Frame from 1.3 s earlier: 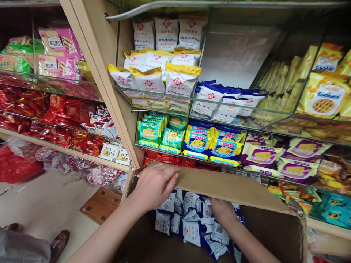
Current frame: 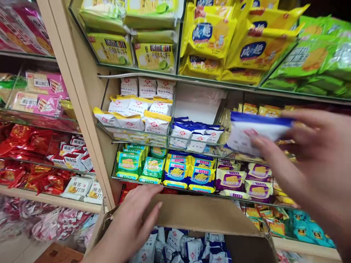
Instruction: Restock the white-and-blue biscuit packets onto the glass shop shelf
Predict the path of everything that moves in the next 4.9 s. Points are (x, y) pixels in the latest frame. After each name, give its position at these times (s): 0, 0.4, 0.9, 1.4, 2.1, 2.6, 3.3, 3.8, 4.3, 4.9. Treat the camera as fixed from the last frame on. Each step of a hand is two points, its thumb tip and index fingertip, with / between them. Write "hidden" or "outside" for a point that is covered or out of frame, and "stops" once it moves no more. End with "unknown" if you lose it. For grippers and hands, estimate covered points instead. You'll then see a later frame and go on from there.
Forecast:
white-and-blue biscuit packet: (257, 135) (213, 132) (211, 139) (214, 140) (214, 140) (214, 140) hidden hidden hidden hidden
white-and-blue biscuit packet: hidden hidden hidden hidden (177, 242) outside (220, 129) (212, 137) (215, 140) (211, 139)
open cardboard box: (189, 234) (189, 226) (184, 225) (191, 249) outside outside (188, 222) (189, 222) (193, 258) (194, 240)
left hand: (158, 210)/(164, 191) (157, 207)/(162, 201) (156, 209)/(161, 207) (158, 211)/(164, 205) outside/(166, 258) outside (160, 197)/(164, 190) (161, 205)/(164, 197) (166, 207)/(167, 201) outside/(151, 260)
right hand: (250, 133)/(268, 105) (216, 133)/(215, 129) (214, 131)/(212, 133) outside/(178, 248) (183, 236)/(182, 237) (194, 251)/(193, 261) (226, 127)/(224, 119) (216, 133)/(211, 133) (215, 139)/(216, 130) (213, 137)/(212, 127)

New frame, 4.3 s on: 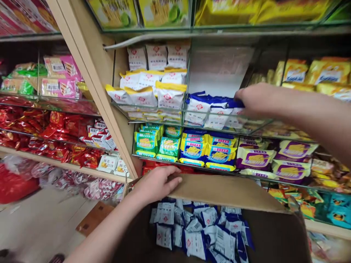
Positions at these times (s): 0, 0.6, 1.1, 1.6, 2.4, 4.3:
open cardboard box: (208, 223) (210, 208) stops
left hand: (181, 180)/(182, 176) (167, 232)/(170, 220) unknown
right hand: (235, 114)/(237, 104) (233, 111)/(231, 99) (231, 112)/(232, 98) (234, 102)/(226, 92) (236, 169)/(235, 173) (307, 128)/(313, 94)

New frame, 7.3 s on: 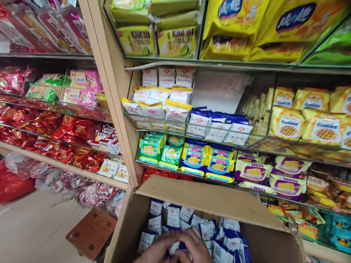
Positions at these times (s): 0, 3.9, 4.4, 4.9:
white-and-blue biscuit packet: (177, 247) (219, 122) stops
left hand: (181, 232)/(182, 233) (230, 198)/(232, 201) (179, 226)/(184, 217) (183, 240)/(185, 230)

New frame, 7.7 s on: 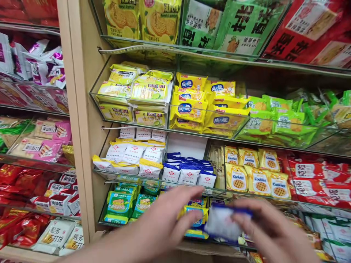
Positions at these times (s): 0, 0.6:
left hand: (199, 216)/(203, 190) (192, 169)/(193, 169)

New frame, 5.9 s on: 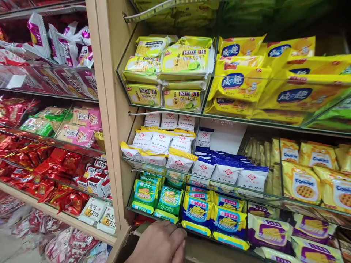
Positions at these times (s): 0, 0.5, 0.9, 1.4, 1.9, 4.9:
white-and-blue biscuit packet: hidden hidden hidden (222, 257) (229, 250) (206, 140)
open cardboard box: (189, 252) outside outside stops
left hand: (179, 241)/(184, 242) (182, 242)/(187, 242) (194, 245)/(201, 236) (218, 230)/(217, 249) (213, 256)/(232, 239) (219, 249)/(215, 246)

